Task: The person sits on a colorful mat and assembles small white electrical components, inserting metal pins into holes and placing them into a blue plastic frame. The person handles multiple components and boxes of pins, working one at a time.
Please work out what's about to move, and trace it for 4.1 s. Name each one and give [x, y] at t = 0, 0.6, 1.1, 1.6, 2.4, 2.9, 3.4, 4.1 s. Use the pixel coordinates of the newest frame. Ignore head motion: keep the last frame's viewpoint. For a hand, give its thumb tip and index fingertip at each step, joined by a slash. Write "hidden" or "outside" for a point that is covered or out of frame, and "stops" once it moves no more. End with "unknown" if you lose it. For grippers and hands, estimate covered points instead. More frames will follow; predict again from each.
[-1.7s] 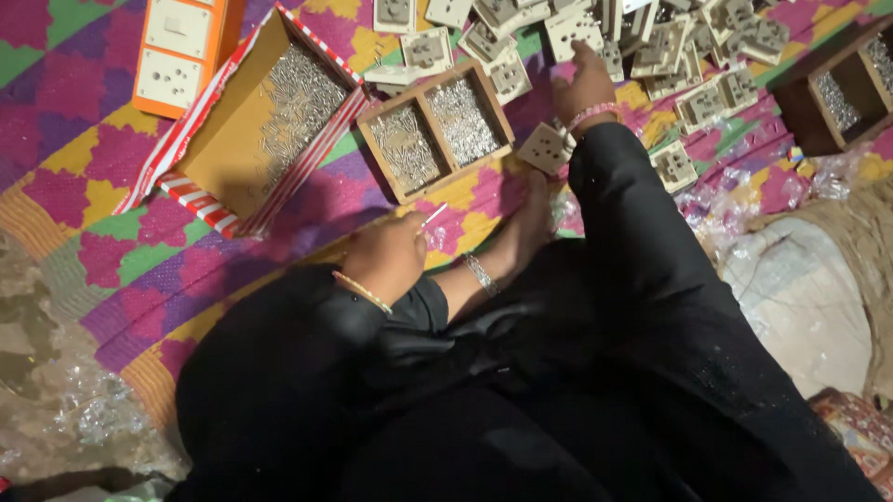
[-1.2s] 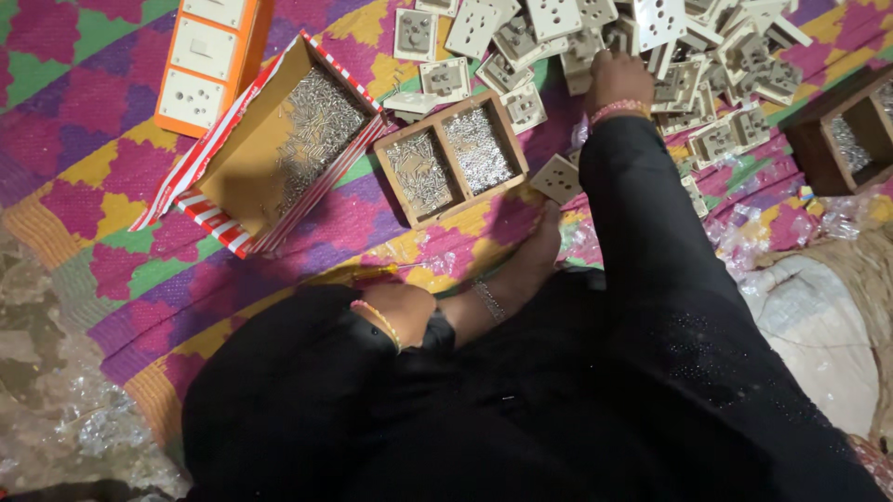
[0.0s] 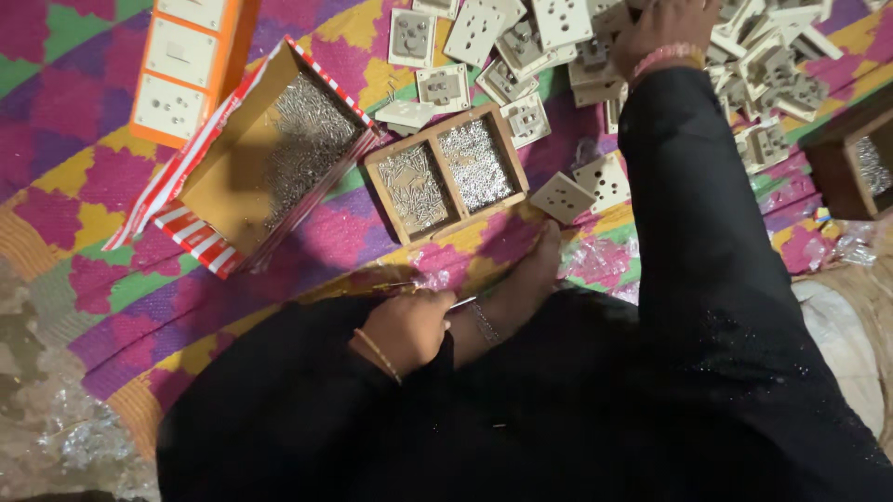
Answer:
white rocker switch plate: hidden [642, 267] outside outside [710, 500] [688, 428] [547, 362] [483, 316]
wooden-handled screwdriver: [455, 304] hidden hidden hidden hidden hidden [474, 419] [432, 382]
left hand: [443, 322]/[446, 309] [572, 273]/[566, 253] [613, 318]/[605, 281] [538, 343]/[532, 319] [547, 330]/[552, 316] [544, 333]/[540, 315] [538, 395]/[546, 385] [459, 347]/[462, 328]
right hand: [633, 16]/outside [676, 324]/[672, 298] outside outside outside [747, 479]/[758, 484] [584, 368]/[591, 353] [487, 357]/[477, 331]

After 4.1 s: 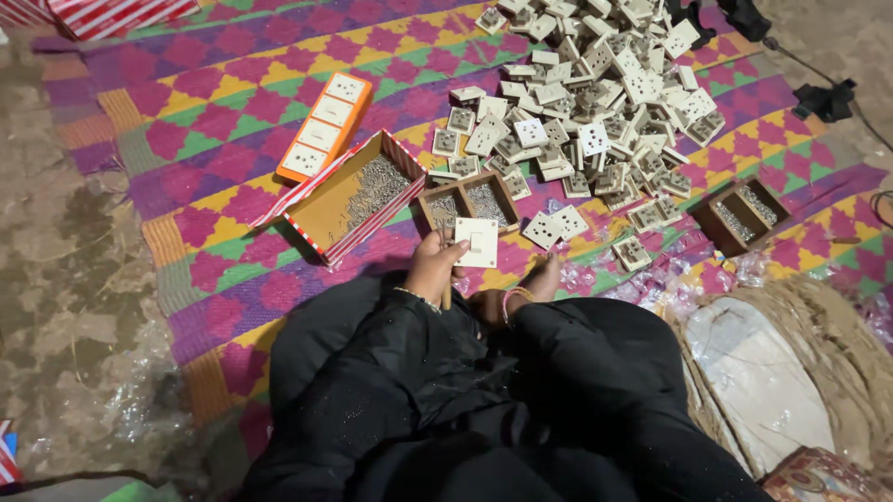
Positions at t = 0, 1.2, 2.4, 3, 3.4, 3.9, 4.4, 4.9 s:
white rocker switch plate: [476, 243] [490, 267] [512, 254] stops
wooden-handled screwdriver: [446, 283] [452, 304] [468, 311] [470, 297] stops
left hand: [463, 244]/[464, 238] [474, 282]/[474, 268] [474, 303]/[478, 296] [481, 303]/[485, 297] [479, 303]/[483, 298] [479, 306]/[483, 301] stops
right hand: [481, 329]/[472, 317] [504, 277]/[503, 266] [521, 250]/[524, 244] [533, 202]/[535, 199] [542, 216]/[539, 214] [538, 221]/[540, 216] [544, 221]/[550, 219] [555, 207]/[554, 205]

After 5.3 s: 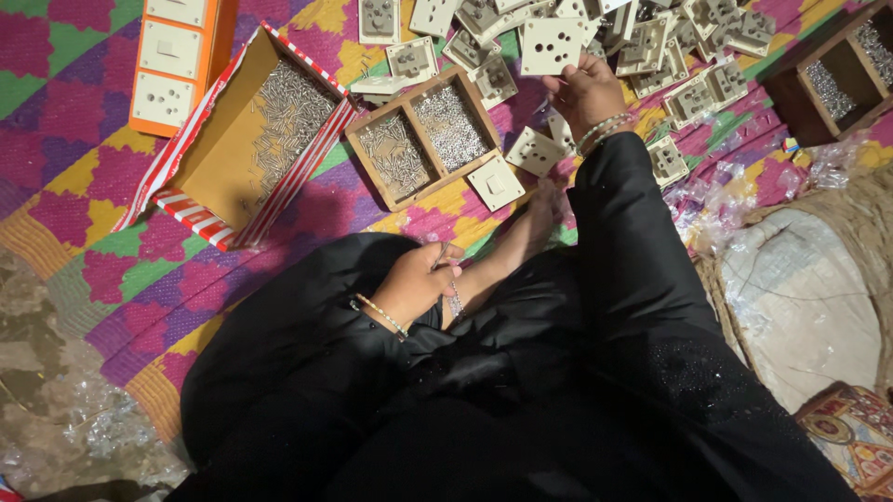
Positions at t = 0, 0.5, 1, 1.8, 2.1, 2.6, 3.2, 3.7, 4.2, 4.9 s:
white five-hole socket plate: [551, 46] [507, 124] [481, 238] [443, 216] [440, 202] [448, 215] [482, 350] [441, 285] [448, 203] [474, 256]
wooden-handled screwdriver: [444, 259] hidden hidden hidden hidden hidden hidden [388, 278] [402, 234] [440, 226]
left hand: [455, 272]/[462, 258] [443, 238]/[442, 225] [455, 244]/[454, 227] [433, 217]/[424, 200] [429, 206]/[422, 187] [438, 218]/[430, 203] [458, 361]/[452, 343] [422, 289]/[416, 272] [434, 203]/[434, 190] [439, 247]/[439, 222]
right hand: [571, 68]/[571, 61] [537, 135]/[536, 128] [511, 244]/[507, 239] [445, 339]/[457, 313] [469, 319]/[469, 300] [458, 315]/[468, 300] [542, 282]/[562, 246] [501, 272]/[501, 246] [502, 254]/[495, 212] [481, 269]/[490, 255]

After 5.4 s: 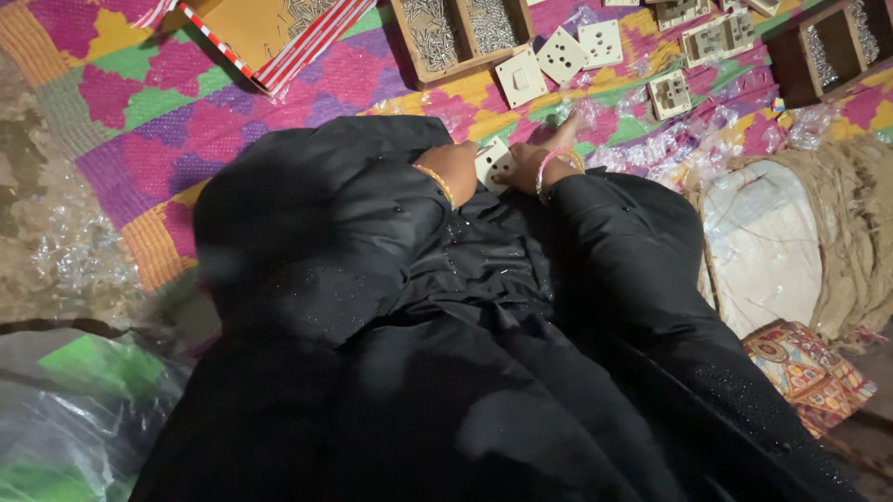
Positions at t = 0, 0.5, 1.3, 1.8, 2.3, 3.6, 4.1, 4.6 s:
white five-hole socket plate: [494, 165] [491, 164] [494, 165] [488, 155] [503, 136] [490, 177] [491, 166] [493, 156]
left hand: [464, 164]/[466, 156] [469, 161]/[468, 160] [475, 166]/[473, 166] [473, 167]/[471, 165] [484, 137]/[465, 120] [470, 172]/[471, 164] [476, 173]/[474, 171] [481, 175]/[477, 170]
right hand: [495, 180]/[514, 164] [492, 179]/[512, 159] [496, 179]/[512, 164] [490, 177]/[492, 172] [507, 137]/[502, 131] [484, 185]/[503, 186] [490, 188]/[494, 184] [493, 187]/[498, 181]

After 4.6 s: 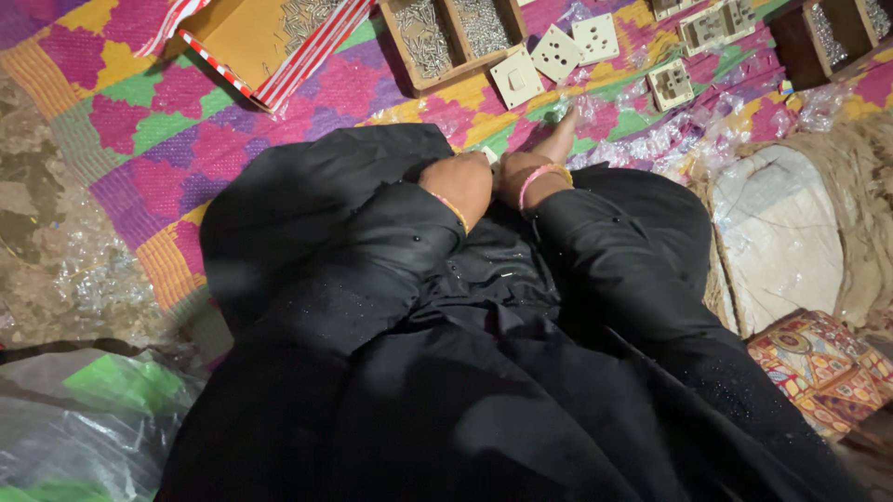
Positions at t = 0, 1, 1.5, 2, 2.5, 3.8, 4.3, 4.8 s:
white five-hole socket plate: [490, 159] [488, 163] [489, 144] [485, 149] [481, 165] [471, 167] stops
wooden-handled screwdriver: hidden hidden hidden [458, 130] [465, 147] hidden hidden hidden
left hand: [476, 178]/[473, 173] [476, 177]/[470, 172] [464, 146]/[444, 132] [464, 151]/[454, 136] [465, 162]/[461, 145] [459, 174]/[450, 171] [456, 167]/[453, 167] [461, 164]/[458, 164]
right hand: [491, 189]/[496, 184] [485, 181]/[491, 182] [494, 138]/[500, 156] [486, 159]/[494, 135] [480, 185]/[499, 171] [472, 188]/[496, 173] [475, 187]/[493, 168] [473, 178]/[489, 173]

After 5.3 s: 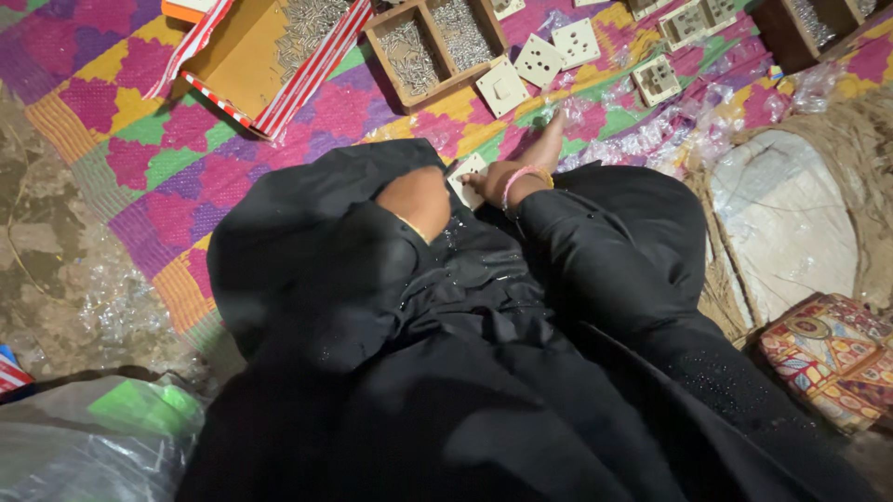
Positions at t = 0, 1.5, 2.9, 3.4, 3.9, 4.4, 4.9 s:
white five-hole socket plate: [469, 180] [466, 120] [581, 103] [603, 108] [582, 116] [581, 109] [613, 89]
wooden-handled screwdriver: hidden [415, 129] [455, 123] [451, 130] stops
left hand: [441, 189]/[434, 188] [441, 133]/[435, 135] [477, 155]/[482, 126] [493, 201]/[488, 194] [481, 200]/[484, 191] [498, 191]/[495, 183] [530, 212]/[519, 209]
right hand: [472, 182]/[475, 178] [487, 148]/[489, 111] [599, 98]/[605, 79] [625, 102]/[621, 84] [601, 103]/[591, 90] [592, 97]/[597, 77] [607, 87]/[626, 52]

